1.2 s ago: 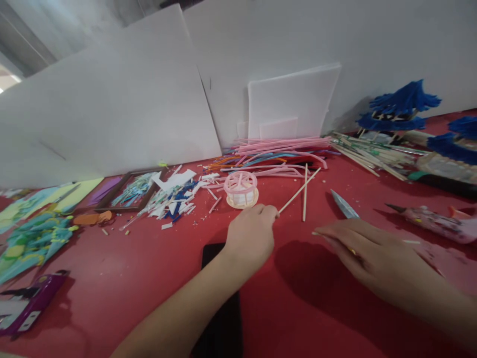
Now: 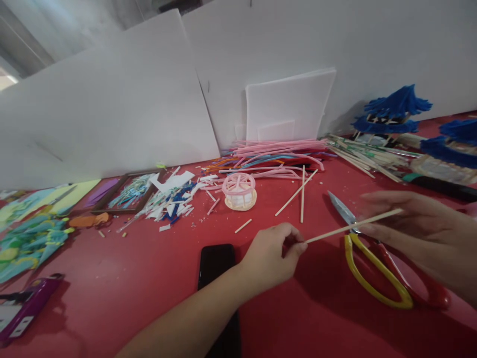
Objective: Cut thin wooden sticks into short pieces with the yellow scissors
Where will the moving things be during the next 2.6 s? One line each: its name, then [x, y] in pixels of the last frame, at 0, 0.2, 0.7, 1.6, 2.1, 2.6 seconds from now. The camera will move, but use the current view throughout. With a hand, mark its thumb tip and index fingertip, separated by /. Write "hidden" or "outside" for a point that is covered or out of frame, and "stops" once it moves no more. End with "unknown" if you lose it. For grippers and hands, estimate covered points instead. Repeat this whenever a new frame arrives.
long thin wooden stick: [354, 226] [367, 233] [344, 226] [333, 224] [327, 238] [316, 238]
left hand: [302, 247]/[303, 249] [301, 253]/[310, 254] [245, 227]/[246, 229] [297, 252]/[307, 252] [302, 256]/[305, 247] [308, 258]/[308, 231]
right hand: [359, 224]/[351, 206] [339, 242]/[330, 239] [323, 237]/[319, 237] [315, 244]/[313, 247] [316, 244]/[308, 252] [308, 248]/[300, 253]

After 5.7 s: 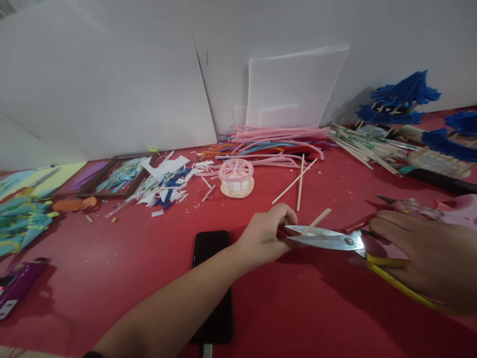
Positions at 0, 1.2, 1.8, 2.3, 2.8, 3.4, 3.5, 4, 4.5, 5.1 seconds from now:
scissors with yellow and red handles: [364, 246] [361, 212] [345, 234] [339, 240] [335, 238] [334, 241] stops
long thin wooden stick: [314, 224] [351, 146] [330, 189] [345, 212] [327, 205] [344, 217] [346, 217] [351, 218] stops
left hand: [304, 245]/[292, 229] [254, 213]/[264, 203] [301, 216]/[297, 218] [298, 237]/[304, 236] [302, 231]/[296, 231] [288, 241]/[303, 238] [289, 241]/[305, 237] [291, 239]/[308, 241] stops
right hand: [359, 253]/[379, 254] [332, 216]/[349, 226] [326, 233]/[344, 235] [333, 239]/[341, 242] [330, 241]/[329, 241] [327, 242]/[324, 235] [328, 242]/[322, 234] [328, 244]/[321, 236] [326, 246]/[317, 231] [329, 244]/[321, 237]

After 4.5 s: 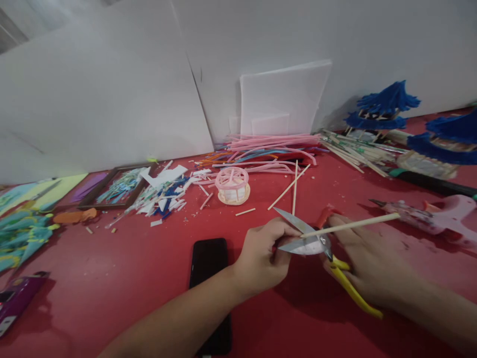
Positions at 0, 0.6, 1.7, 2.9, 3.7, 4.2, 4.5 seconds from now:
left hand: [288, 247]/[301, 246] [289, 247]/[300, 248] [291, 248]/[299, 251] [304, 249]/[302, 256] [306, 244]/[303, 260] [304, 246]/[303, 255] [305, 251]/[303, 259]
right hand: [323, 252]/[314, 237] [326, 249]/[319, 242] [328, 253]/[326, 252] [328, 252]/[330, 251] [331, 255]/[327, 247] [327, 249]/[321, 241] [333, 253]/[322, 243]

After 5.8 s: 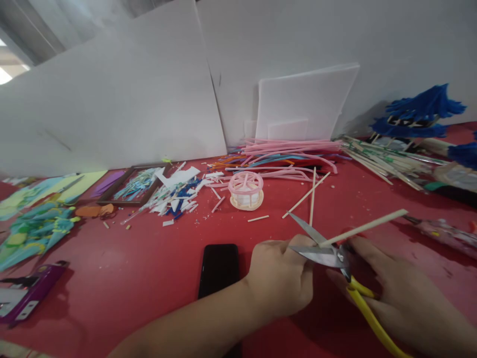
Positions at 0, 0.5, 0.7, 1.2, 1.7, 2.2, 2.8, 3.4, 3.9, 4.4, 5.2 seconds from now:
scissors with yellow and red handles: [346, 266] [359, 275] [359, 274] [365, 277] [352, 270] [346, 263] [356, 247] [366, 230] stops
long thin wooden stick: [359, 230] [400, 256] [404, 258] [421, 278] [378, 246] [289, 197] [294, 197] [336, 260] [328, 256] [330, 257] [347, 244]
left hand: [307, 254]/[317, 256] [315, 283]/[335, 286] [313, 285]/[333, 289] [339, 279]/[318, 293] [315, 272]/[327, 277] [288, 223]/[295, 243] [288, 216]/[293, 234] [314, 269]/[313, 267] [307, 267]/[308, 265] [313, 276]/[313, 270] [293, 223]/[292, 224]
right hand: [341, 272]/[339, 260] [356, 277]/[357, 272] [355, 277]/[361, 274] [364, 279]/[359, 274] [354, 276]/[346, 265] [328, 279]/[340, 265] unknown

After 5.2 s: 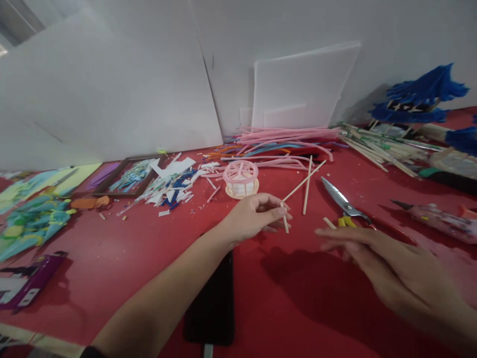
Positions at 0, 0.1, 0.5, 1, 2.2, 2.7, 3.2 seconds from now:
long thin wooden stick: [335, 229] [345, 249] [325, 239] [318, 238] [312, 243] [313, 243] [307, 237]
short wooden stick piece: [285, 221] [289, 221] [305, 245] [304, 244] hidden hidden hidden
left hand: [285, 211]/[284, 212] [289, 213]/[288, 214] [297, 243]/[309, 246] [293, 242]/[306, 241] [313, 252]/[305, 245] [316, 251]/[306, 249] [328, 253]/[304, 246]
right hand: [348, 239]/[321, 233] [345, 240]/[318, 230] [325, 238]/[314, 243] [319, 237]/[310, 243] [312, 253]/[306, 258] [309, 248]/[304, 253] [303, 244]/[301, 249]

